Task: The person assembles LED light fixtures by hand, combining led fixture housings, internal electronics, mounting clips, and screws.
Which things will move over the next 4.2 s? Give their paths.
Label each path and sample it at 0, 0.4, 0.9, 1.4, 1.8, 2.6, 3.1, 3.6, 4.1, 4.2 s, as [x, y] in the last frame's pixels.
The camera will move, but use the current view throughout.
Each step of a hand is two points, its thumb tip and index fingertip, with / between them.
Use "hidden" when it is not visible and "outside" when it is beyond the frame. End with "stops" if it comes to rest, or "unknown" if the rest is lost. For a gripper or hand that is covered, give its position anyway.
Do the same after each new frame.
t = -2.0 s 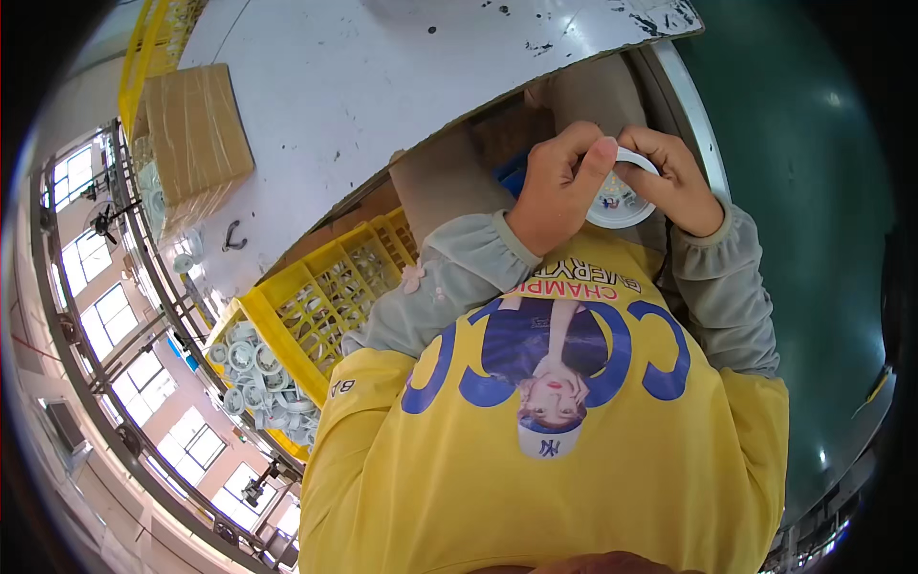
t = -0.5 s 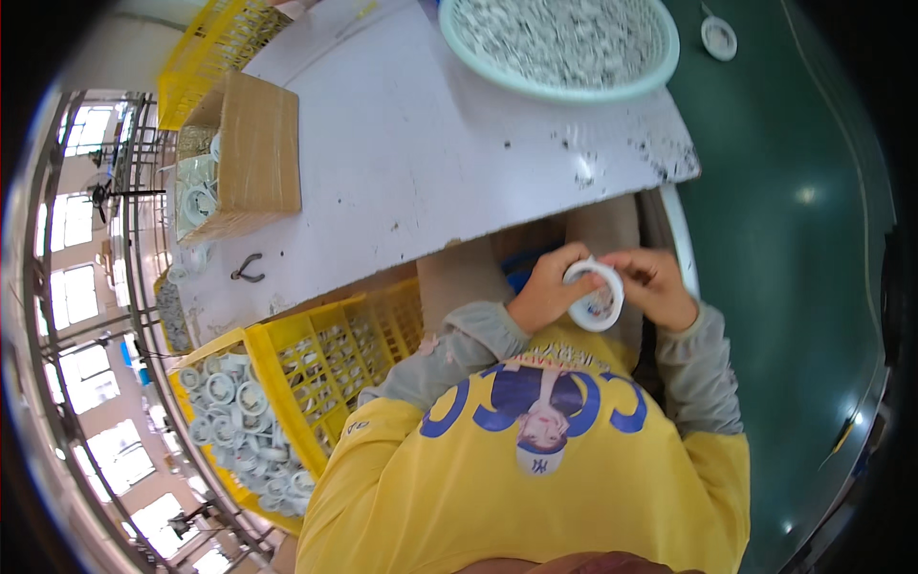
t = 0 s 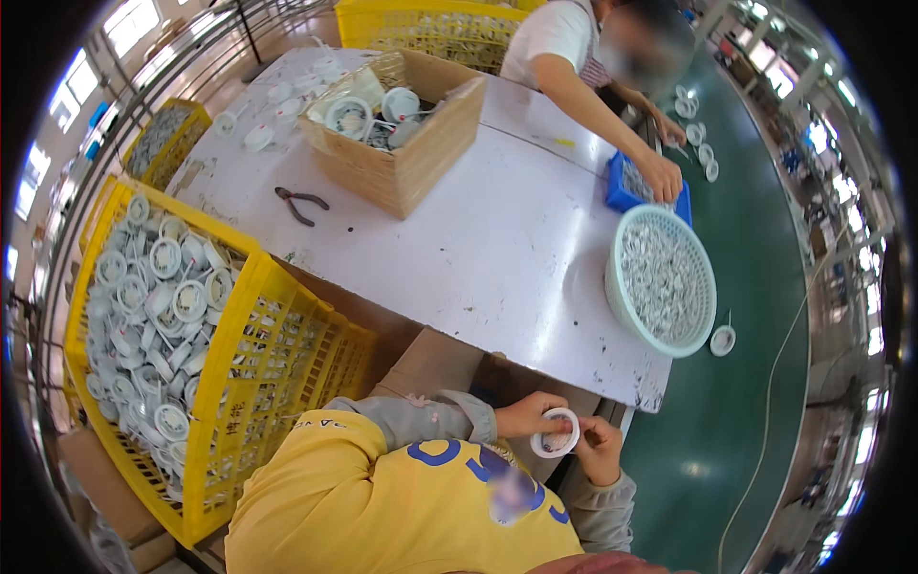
round white LED fixture housing: [555, 432] [551, 417] [541, 419] [549, 438] [541, 439] [540, 444] [540, 436] [538, 438] [545, 429] [545, 430]
small white mounting clip: hidden hidden hidden hidden hidden [661, 293] [659, 315] [656, 341] [650, 375] [647, 385]
left hand: [571, 428]/[562, 427] [567, 410]/[566, 408] [556, 414]/[551, 416] [561, 433]/[558, 432] [552, 434]/[551, 433] [545, 435]/[546, 435] [545, 429]/[546, 426] [543, 429]/[545, 428] [551, 421]/[555, 411] [551, 422]/[556, 414]
right hand: [572, 432]/[573, 422] [580, 409]/[581, 404] [446, 96]/[445, 81] [671, 298]/[674, 285] [650, 311]/[653, 307] [659, 301]/[662, 296] [663, 297]/[662, 297] [656, 303]/[657, 294] [647, 384]/[661, 369] [643, 392]/[658, 378]

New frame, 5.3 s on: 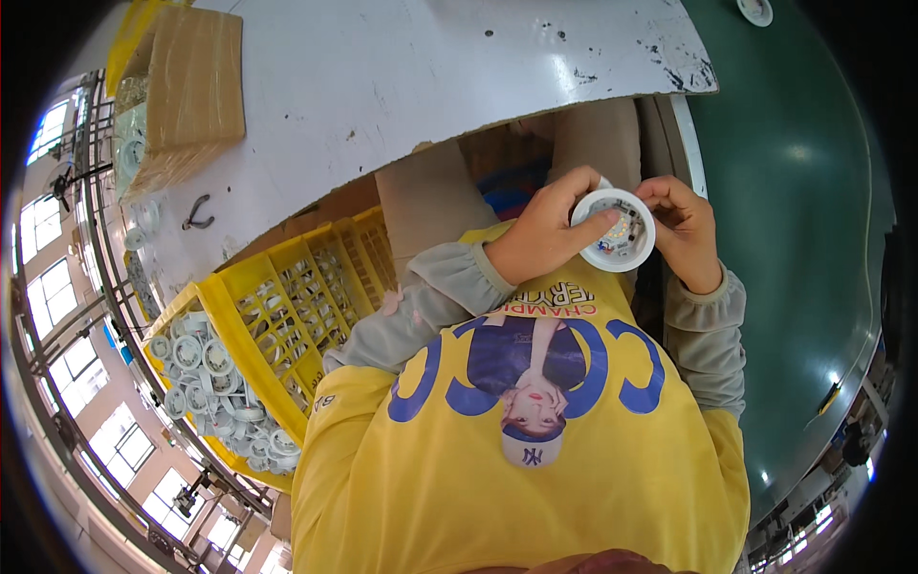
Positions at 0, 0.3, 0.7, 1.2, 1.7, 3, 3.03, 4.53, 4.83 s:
round white LED fixture housing: [614, 230] [617, 236] [616, 243] [611, 244] [608, 242] [598, 253] [599, 254] [586, 235] [578, 226]
left hand: [613, 217]/[609, 203] [621, 229]/[618, 199] [619, 233]/[616, 206] [612, 236]/[611, 209] [604, 233]/[608, 203] [599, 229]/[598, 232] [600, 229]/[597, 233] [569, 192]/[601, 186] [558, 182]/[592, 182]
right hand: [637, 211]/[635, 192] [642, 213]/[638, 200] [642, 220]/[637, 211] [646, 241]/[631, 204] [622, 234]/[622, 225] [609, 242]/[608, 237] [608, 241]/[607, 236] [616, 217]/[599, 192] [607, 213]/[603, 203]

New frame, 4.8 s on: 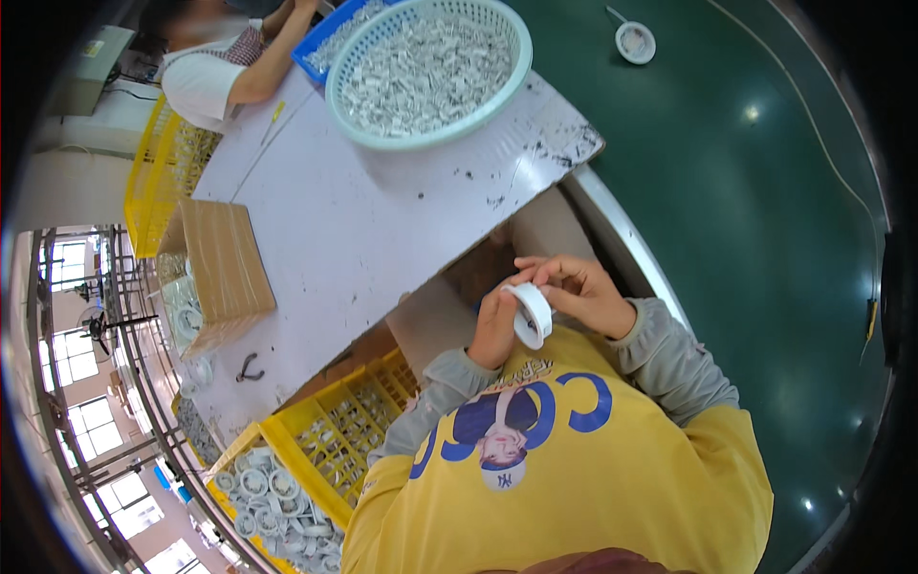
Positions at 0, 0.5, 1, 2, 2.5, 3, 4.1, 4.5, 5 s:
round white LED fixture housing: [531, 314] [531, 306] [323, 327] hidden hidden hidden hidden hidden hidden
round white LED fixture housing: [635, 43] [635, 43] [635, 43] [660, 58] [671, 66] [653, 180] [557, 291] [534, 276] [533, 272]
left hand: [502, 288]/[540, 273] [510, 279]/[537, 267] [298, 333]/[311, 331] [412, 334]/[413, 329] [464, 304]/[469, 296] [479, 282]/[485, 273] [550, 277]/[551, 267] [529, 266]/[529, 253] [524, 262]/[523, 250]
right hand: [545, 296]/[538, 290] [552, 311]/[548, 288] [612, 104]/[600, 104] [632, 47]/[627, 2] [659, 79]/[666, 36] [660, 238]/[654, 111] [491, 88]/[479, 84] [471, 85]/[464, 83] [463, 75]/[464, 74]

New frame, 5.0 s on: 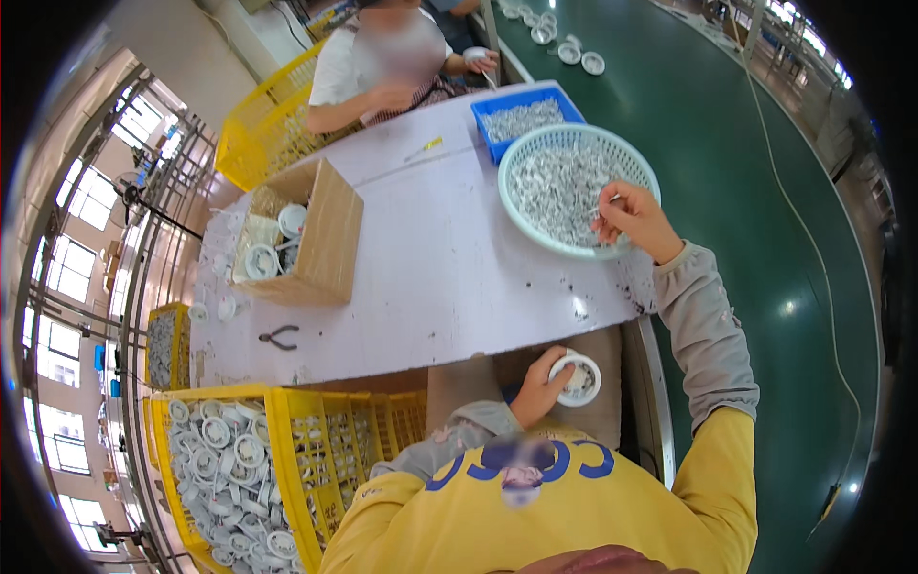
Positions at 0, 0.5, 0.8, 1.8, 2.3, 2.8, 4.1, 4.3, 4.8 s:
round white LED fixture housing: [575, 380] [580, 389] [577, 392] [589, 410] stops
small white mounting clip: [614, 199] [612, 281] [616, 291] [591, 377] [598, 372] hidden hidden hidden hidden
left hand: [573, 370]/[575, 361] [579, 377]/[581, 371] [576, 380]/[578, 373] [589, 401]/[594, 390] [592, 397]/[595, 390] [597, 401]/[594, 393] [597, 405]/[593, 393] [597, 405]/[592, 393] [592, 396]/[591, 399]
right hand: [602, 216]/[603, 215] [624, 288]/[622, 280] [627, 294]/[620, 288] [596, 377]/[587, 376] [603, 374]/[597, 370] [612, 394]/[608, 386] [616, 402]/[606, 389] [607, 408]/[603, 401] [603, 409]/[602, 404]

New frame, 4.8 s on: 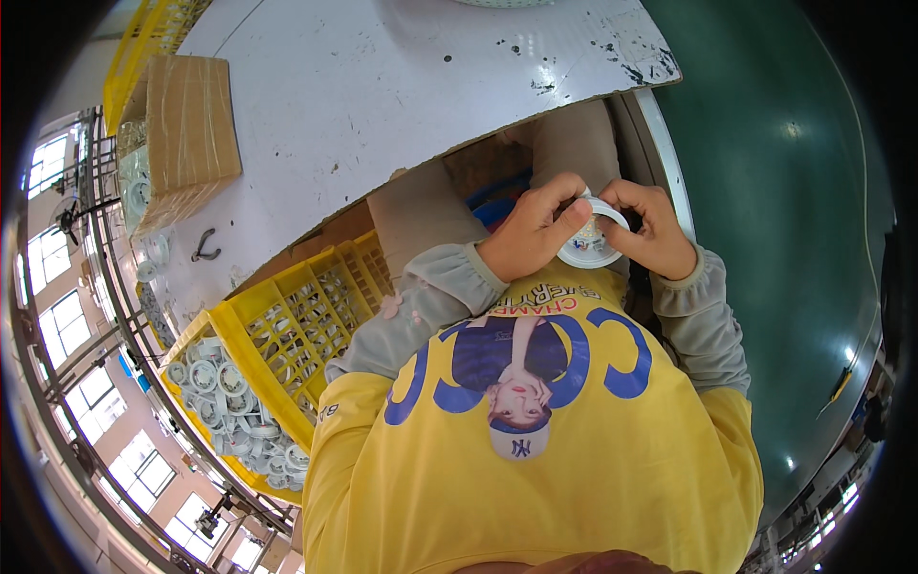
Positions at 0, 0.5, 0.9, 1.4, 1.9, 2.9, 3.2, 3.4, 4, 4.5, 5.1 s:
round white LED fixture housing: [591, 232] [588, 235] [586, 240] [585, 238] [586, 237] [582, 232] [582, 233] [583, 234] [578, 225] [567, 225] [560, 207]
left hand: [587, 209]/[586, 211] [586, 203]/[580, 214] [582, 204]/[579, 215] [583, 206]/[579, 216] [580, 203]/[578, 215] [578, 195]/[577, 212] [577, 196]/[576, 212] [577, 195]/[576, 211] [552, 187]/[579, 198] [547, 186]/[578, 190] [543, 169]/[571, 171]
right hand: [605, 227]/[603, 219] [600, 227]/[598, 218] [598, 230]/[599, 225] [596, 229]/[597, 224] [595, 226]/[594, 223] [587, 218]/[590, 220] [585, 220]/[590, 221] [587, 219]/[589, 218] [606, 201]/[589, 173] [592, 214]/[588, 201] [582, 226]/[586, 197]

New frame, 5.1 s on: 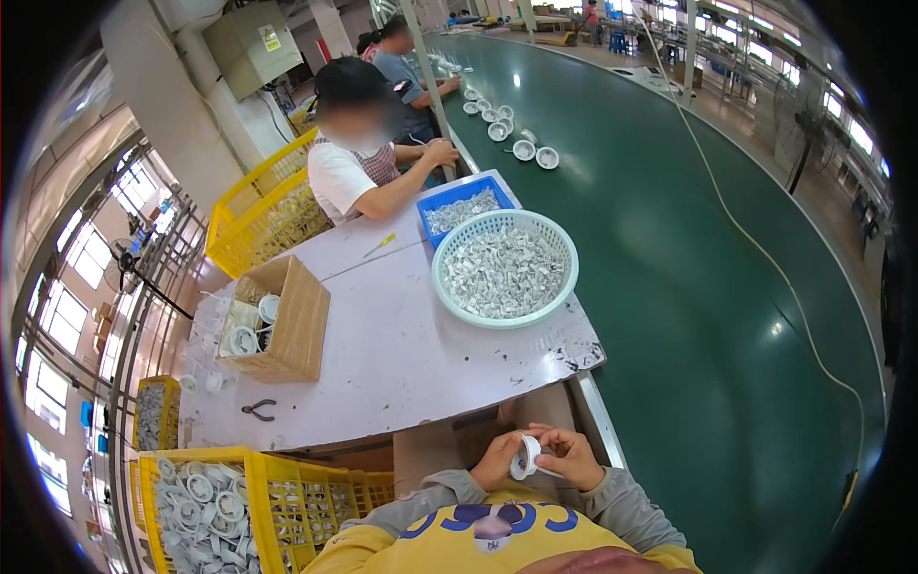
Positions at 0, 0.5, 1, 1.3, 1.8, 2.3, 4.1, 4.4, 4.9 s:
round white LED fixture housing: [525, 456] [471, 441] [189, 505] [187, 514] hidden hidden hidden hidden hidden
left hand: [516, 432]/[537, 435] [454, 425]/[459, 426] [196, 517]/[193, 514] [203, 538]/[190, 550] [242, 550]/[219, 548] [238, 547]/[218, 539] stops
right hand: [537, 464]/[540, 446] [556, 424]/[544, 428] [547, 428]/[541, 430] [543, 428]/[540, 429] [511, 450]/[508, 455] [457, 441]/[456, 446] [455, 432]/[455, 437] stops

